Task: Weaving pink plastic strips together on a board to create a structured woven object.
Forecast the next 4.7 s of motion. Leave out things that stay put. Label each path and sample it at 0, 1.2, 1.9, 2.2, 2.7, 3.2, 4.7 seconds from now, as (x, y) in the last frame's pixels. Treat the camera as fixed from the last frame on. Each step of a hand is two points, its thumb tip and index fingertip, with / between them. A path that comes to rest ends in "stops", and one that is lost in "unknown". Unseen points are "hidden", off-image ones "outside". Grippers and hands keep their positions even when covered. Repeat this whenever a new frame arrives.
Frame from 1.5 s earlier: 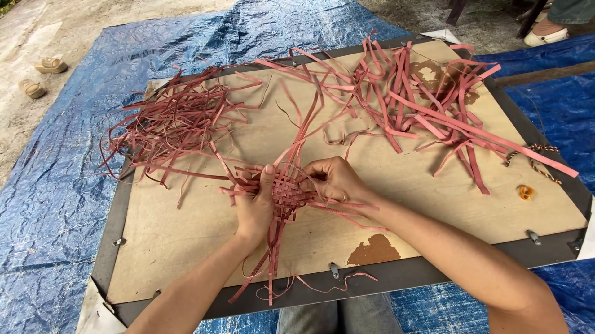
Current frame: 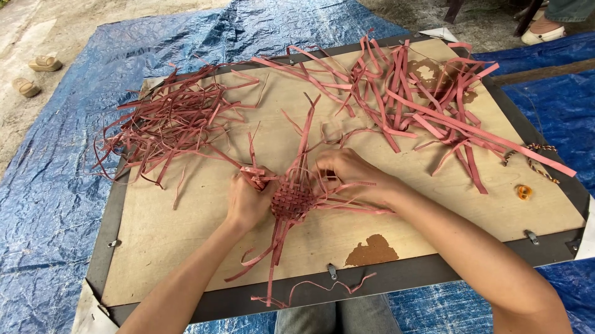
left hand: (276, 183)/(274, 184) (275, 187)/(272, 182) (277, 185)/(274, 183) (278, 186)/(272, 186) (277, 187)/(270, 183) (282, 187)/(271, 184) (266, 193)/(255, 204)
right hand: (309, 195)/(317, 176) (317, 227)/(321, 211) (312, 219)/(306, 196) (316, 220)/(316, 201) (315, 214)/(318, 198) (313, 217)/(314, 202) (307, 218)/(305, 202)

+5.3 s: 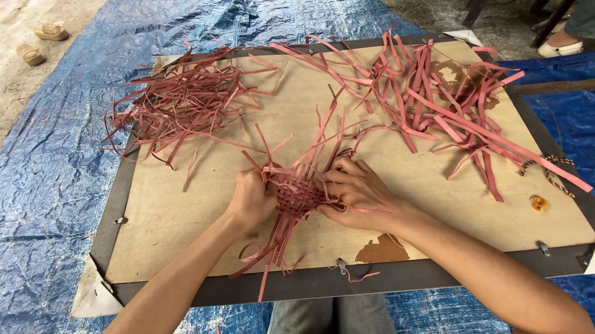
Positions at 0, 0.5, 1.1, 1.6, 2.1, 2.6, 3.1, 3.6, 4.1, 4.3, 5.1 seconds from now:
pink woven strip piece: (297, 196) (296, 204) (302, 204) (303, 193) (305, 172) (301, 174) stops
left hand: (270, 184)/(267, 193) (288, 179)/(283, 184) (304, 179)/(299, 177) (294, 177)/(297, 171) (284, 153)/(295, 152) (300, 154)/(297, 141) (299, 155)/(289, 147) (300, 170)/(292, 160) (299, 163)/(292, 159) (301, 164)/(293, 161) (295, 166)/(291, 162)
right hand: (320, 208)/(328, 200) (357, 169)/(333, 152) (307, 188)/(309, 176) (308, 176)/(317, 166) (318, 153)/(328, 151) (311, 154)/(318, 151) (308, 153)/(316, 153) (308, 150)/(311, 153) (301, 154)/(301, 155) (301, 154)/(304, 152) (311, 149)/(311, 149)

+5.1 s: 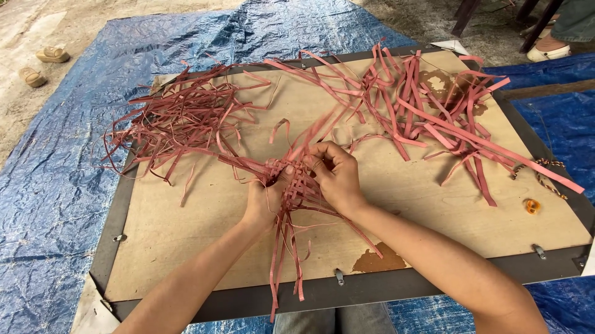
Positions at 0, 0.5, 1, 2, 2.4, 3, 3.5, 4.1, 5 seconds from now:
left hand: (291, 174)/(287, 171) (294, 168)/(291, 164) (284, 167)/(289, 171) (297, 172)/(293, 166) (298, 176)/(293, 167) (295, 168)/(292, 168) (296, 166)/(296, 181) (294, 167)/(294, 174) (289, 168)/(292, 164)
right hand: (306, 157)/(306, 157) (296, 159)/(298, 155) (298, 161)/(294, 163) (307, 162)/(299, 155) (303, 167)/(295, 159) (300, 162)/(296, 164) (305, 159)/(300, 165) (301, 166)/(300, 158) (301, 159)/(301, 156)

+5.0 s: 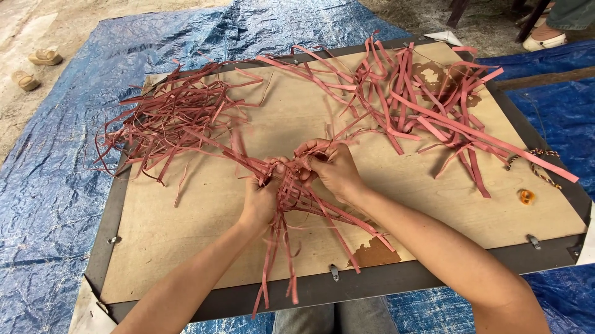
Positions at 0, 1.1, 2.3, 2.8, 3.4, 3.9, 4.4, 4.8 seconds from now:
left hand: (285, 166)/(288, 162) (292, 167)/(287, 163) (286, 160)/(284, 170) (297, 168)/(293, 164) (281, 157)/(282, 160) (277, 161)/(275, 157) (295, 163)/(291, 162) (286, 158)/(282, 166)
right hand: (297, 157)/(297, 154) (302, 166)/(297, 166) (288, 161)/(297, 157) (299, 162)/(297, 158) (297, 163)/(295, 157) (290, 166)/(290, 161) (292, 159)/(294, 154) (299, 177)/(292, 156)

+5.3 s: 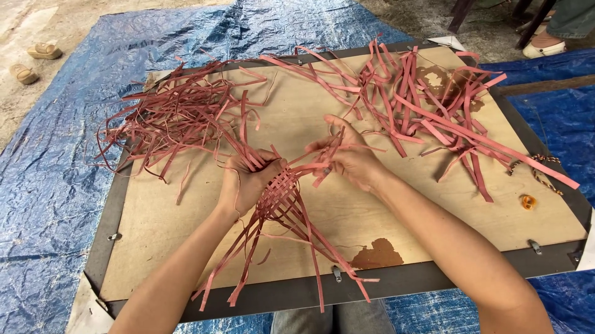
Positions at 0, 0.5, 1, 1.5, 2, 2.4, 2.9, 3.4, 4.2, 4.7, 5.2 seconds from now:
pink woven strip piece: (278, 190) (276, 192) (288, 215) (294, 159) (290, 168) (290, 169) (288, 169) (287, 171) stops
left hand: (290, 161)/(282, 165) (283, 161)/(275, 166) (309, 193)/(301, 193) (242, 145)/(274, 146) (302, 152)/(287, 155) (301, 166)/(290, 153) (295, 165)/(282, 154) (288, 169)/(286, 161) (288, 171)/(291, 166) (287, 167)/(290, 165) (286, 173)/(291, 167)
right hand: (321, 158)/(328, 116) (332, 134)/(332, 126) (310, 196)/(302, 180) (320, 146)/(323, 137) (310, 152)/(308, 145) (312, 156)/(306, 150) (313, 155)/(302, 151) (314, 157)/(298, 161) (307, 163)/(303, 156) stops

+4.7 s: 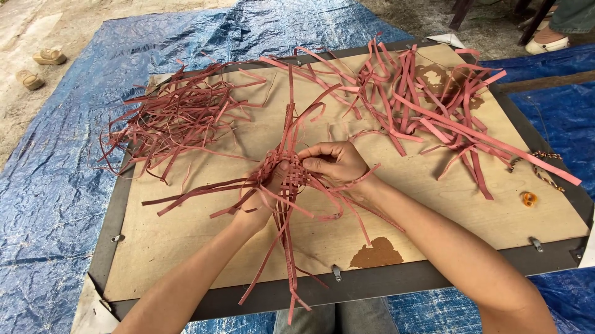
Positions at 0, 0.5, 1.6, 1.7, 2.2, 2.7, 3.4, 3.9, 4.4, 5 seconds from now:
left hand: (287, 166)/(290, 165) (286, 173)/(291, 167) (287, 168)/(294, 166) (296, 176)/(276, 151) (282, 173)/(280, 160) (286, 171)/(285, 160) (292, 172)/(299, 169) (295, 169)/(293, 163) (301, 170)/(290, 158) (287, 166)/(277, 159)
right hand: (302, 161)/(300, 154) (303, 164)/(300, 158) (298, 164)/(298, 165) (299, 159)/(298, 164) (298, 169)/(290, 164) (300, 170)/(302, 166) (305, 168)/(309, 166) (300, 162)/(314, 154) (308, 164)/(310, 159) (302, 170)/(302, 160)

